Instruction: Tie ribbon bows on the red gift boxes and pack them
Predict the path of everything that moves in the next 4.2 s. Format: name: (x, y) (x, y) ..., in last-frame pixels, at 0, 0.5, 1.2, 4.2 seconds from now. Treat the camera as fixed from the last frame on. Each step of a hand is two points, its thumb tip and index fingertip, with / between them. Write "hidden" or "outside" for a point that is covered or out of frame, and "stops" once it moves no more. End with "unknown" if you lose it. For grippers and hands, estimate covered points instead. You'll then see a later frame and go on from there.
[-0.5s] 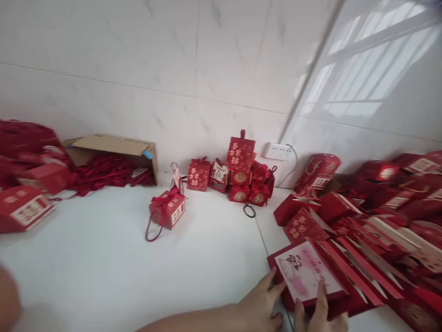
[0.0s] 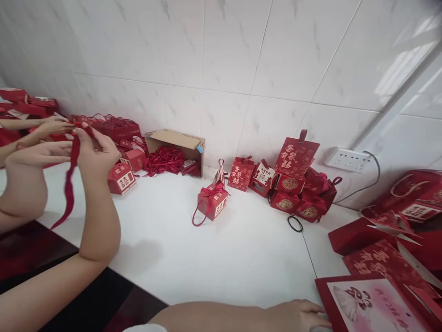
red gift box with pink picture panel: (373, 307) (370, 308) (358, 293) (385, 281)
left hand: outside/(340, 330) outside/(327, 293) (329, 324)/(331, 285) (265, 291)/(269, 294)

